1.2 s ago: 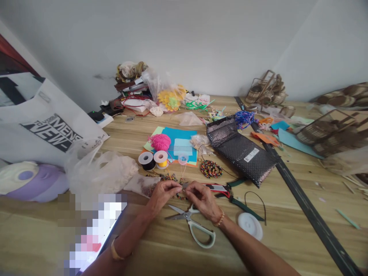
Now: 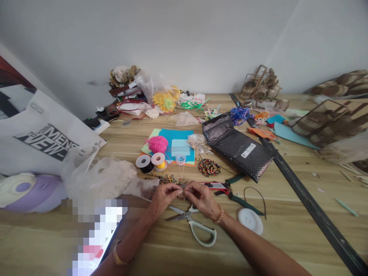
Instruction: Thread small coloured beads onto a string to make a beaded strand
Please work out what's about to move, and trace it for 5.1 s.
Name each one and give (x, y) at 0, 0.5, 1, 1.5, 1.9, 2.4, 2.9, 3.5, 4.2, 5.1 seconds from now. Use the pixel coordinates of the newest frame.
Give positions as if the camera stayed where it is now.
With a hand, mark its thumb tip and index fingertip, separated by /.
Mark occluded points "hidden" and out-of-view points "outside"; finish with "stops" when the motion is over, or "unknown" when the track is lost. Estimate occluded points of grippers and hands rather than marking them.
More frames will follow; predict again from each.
left hand: (182, 191)/(182, 192) (183, 192)/(183, 194) (182, 192)/(183, 195) (183, 192)/(183, 196) (182, 191)/(183, 196) (181, 192)/(182, 196) (180, 190)/(181, 194) (181, 190)/(182, 194) (180, 190)/(181, 193) (171, 198)/(174, 200)

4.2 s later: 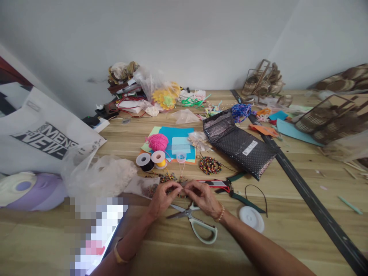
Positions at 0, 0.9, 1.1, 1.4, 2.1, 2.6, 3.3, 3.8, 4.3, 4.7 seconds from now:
left hand: (181, 189)/(182, 192) (172, 196)/(175, 198) (172, 195)/(175, 199) (173, 194)/(175, 198) (183, 187)/(181, 189) (182, 187)/(182, 189) (184, 189)/(183, 191) stops

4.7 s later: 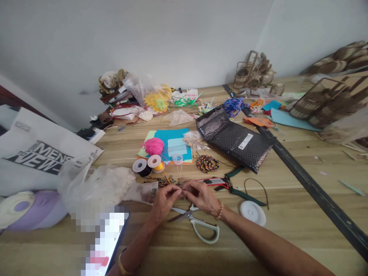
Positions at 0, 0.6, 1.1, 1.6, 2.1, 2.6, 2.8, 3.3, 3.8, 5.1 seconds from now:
left hand: (181, 191)/(182, 194) (178, 188)/(178, 193) (180, 190)/(181, 195) (179, 189)/(180, 192) (185, 200)/(188, 196) (182, 202)/(187, 193) (179, 195)/(182, 191) (166, 187)/(168, 187) (167, 191)/(169, 194) (170, 192)/(172, 195)

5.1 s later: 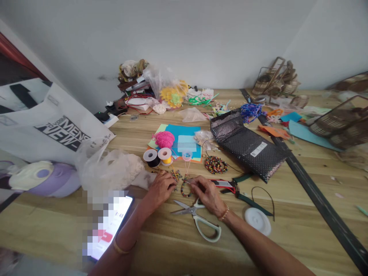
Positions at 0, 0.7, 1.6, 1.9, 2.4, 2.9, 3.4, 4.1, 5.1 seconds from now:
left hand: (175, 185)/(177, 188) (176, 184)/(177, 187) (184, 183)/(185, 184) (185, 184)/(184, 186) (186, 184)/(186, 186) (186, 185)/(187, 187) (187, 187)/(187, 188) (187, 187)/(189, 189) (181, 187)/(186, 190)

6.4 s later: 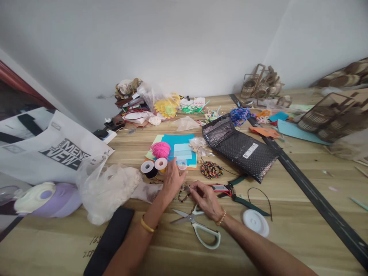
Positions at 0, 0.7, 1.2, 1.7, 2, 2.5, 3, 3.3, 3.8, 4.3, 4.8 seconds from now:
left hand: (185, 170)/(179, 158) (186, 166)/(185, 153) (179, 168)/(188, 154) (176, 184)/(181, 183) (175, 187)/(179, 185) (177, 186)/(179, 186) (178, 186)/(179, 188) (179, 187)/(180, 188) (177, 187)/(180, 187) (174, 188)/(181, 186) (179, 188)/(180, 189)

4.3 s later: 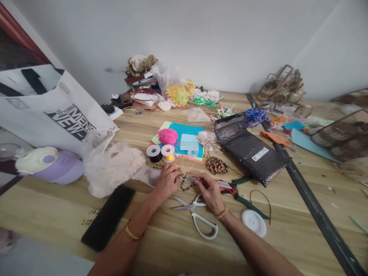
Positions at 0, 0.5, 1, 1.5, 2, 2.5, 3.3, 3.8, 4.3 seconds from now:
left hand: (176, 176)/(184, 176) (182, 177)/(183, 178) (181, 177)/(182, 179) (185, 175)/(184, 175) (190, 177)/(187, 177) (191, 179)/(188, 179) (192, 180)/(189, 180) (192, 182)/(190, 184) (193, 180)/(191, 186)

